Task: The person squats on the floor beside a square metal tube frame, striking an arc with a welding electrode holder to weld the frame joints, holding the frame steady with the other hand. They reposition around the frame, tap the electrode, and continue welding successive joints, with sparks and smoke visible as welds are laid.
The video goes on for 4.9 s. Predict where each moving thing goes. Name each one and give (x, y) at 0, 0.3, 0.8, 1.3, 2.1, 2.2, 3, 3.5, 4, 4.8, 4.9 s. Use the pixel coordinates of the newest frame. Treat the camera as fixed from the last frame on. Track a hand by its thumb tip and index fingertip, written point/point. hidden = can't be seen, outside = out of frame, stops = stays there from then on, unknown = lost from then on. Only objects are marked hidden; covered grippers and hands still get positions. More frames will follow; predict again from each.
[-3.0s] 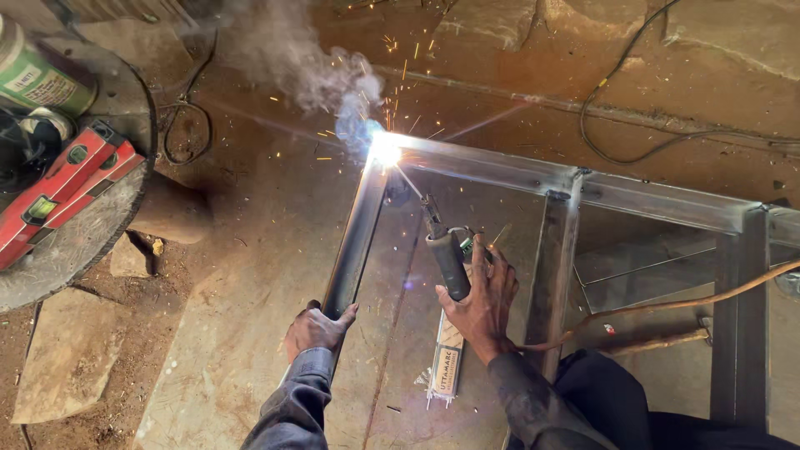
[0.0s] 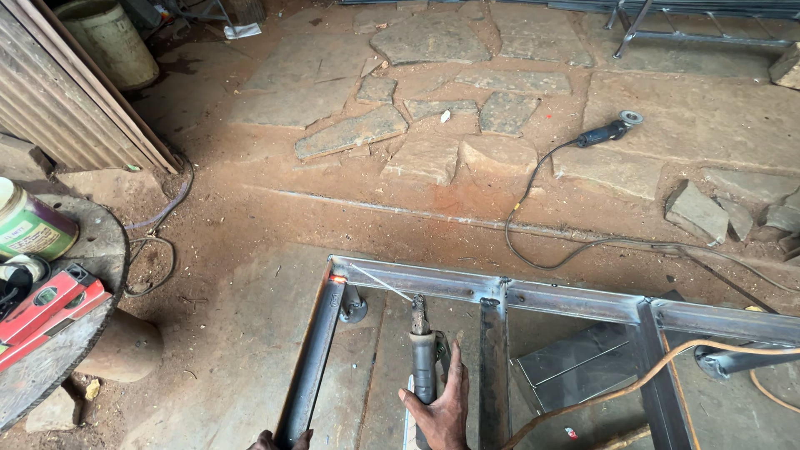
black welding electrode holder with rod and cable: (422, 356) (423, 357) (423, 360) (423, 360) (423, 365) (424, 369) (395, 375) (385, 359) (373, 357) (395, 358) (394, 359)
right hand: (402, 392)/(459, 342) (401, 393)/(458, 341) (403, 397)/(458, 344) (401, 397)/(456, 344) (390, 395)/(440, 332) (397, 391)/(433, 344) (382, 353)/(382, 367) (370, 341)/(373, 355) (337, 377)/(404, 334) (386, 339)/(389, 352) (385, 341)/(388, 355)

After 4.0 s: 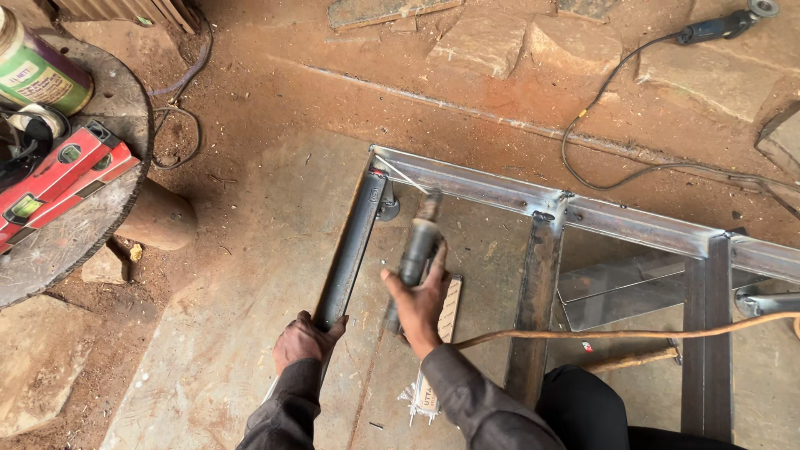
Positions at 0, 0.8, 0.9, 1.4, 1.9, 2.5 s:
black welding electrode holder with rod and cable: (416, 256) (436, 259) (435, 261) (432, 256) stops
right hand: (379, 271)/(450, 237) (431, 240)/(429, 253) (430, 242)/(428, 255) (426, 243)/(426, 252) (426, 242)/(426, 250) (424, 241)/(422, 246)

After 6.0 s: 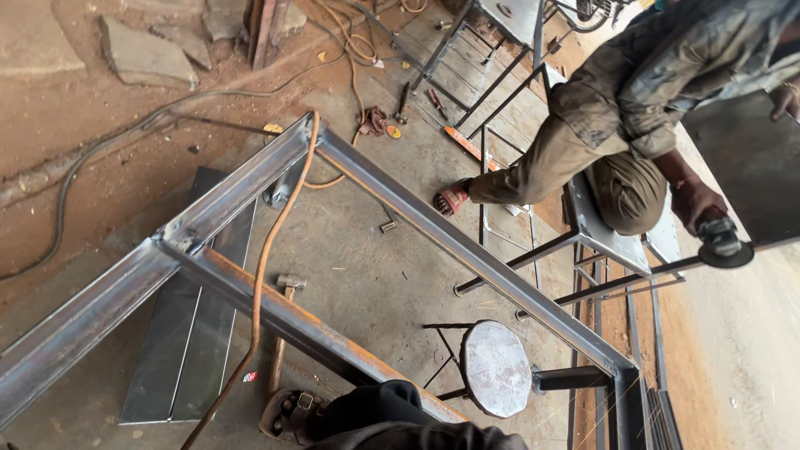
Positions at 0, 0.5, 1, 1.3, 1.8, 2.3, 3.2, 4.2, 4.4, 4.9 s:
black welding electrode holder with rod and cable: hidden hidden outside outside outside outside outside (370, 304) (306, 384) outside

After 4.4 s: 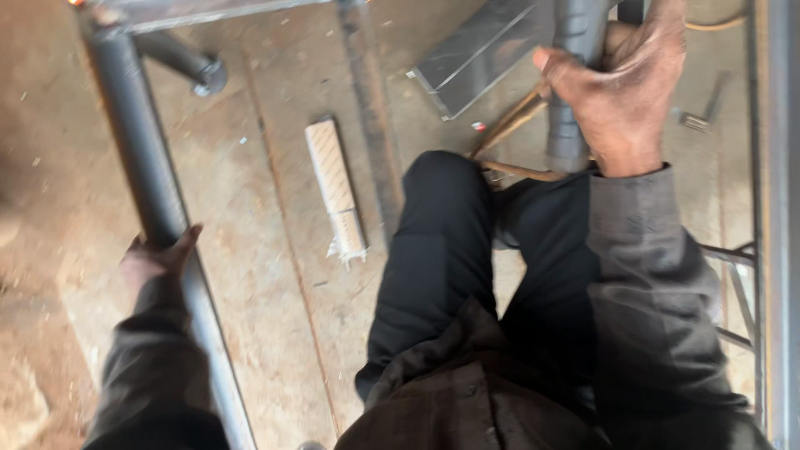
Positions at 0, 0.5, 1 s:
black welding electrode holder with rod and cable: (575, 56) (468, 61) (384, 88)
right hand: (550, 56)/outside (461, 90)/outside (403, 126)/(375, 37)

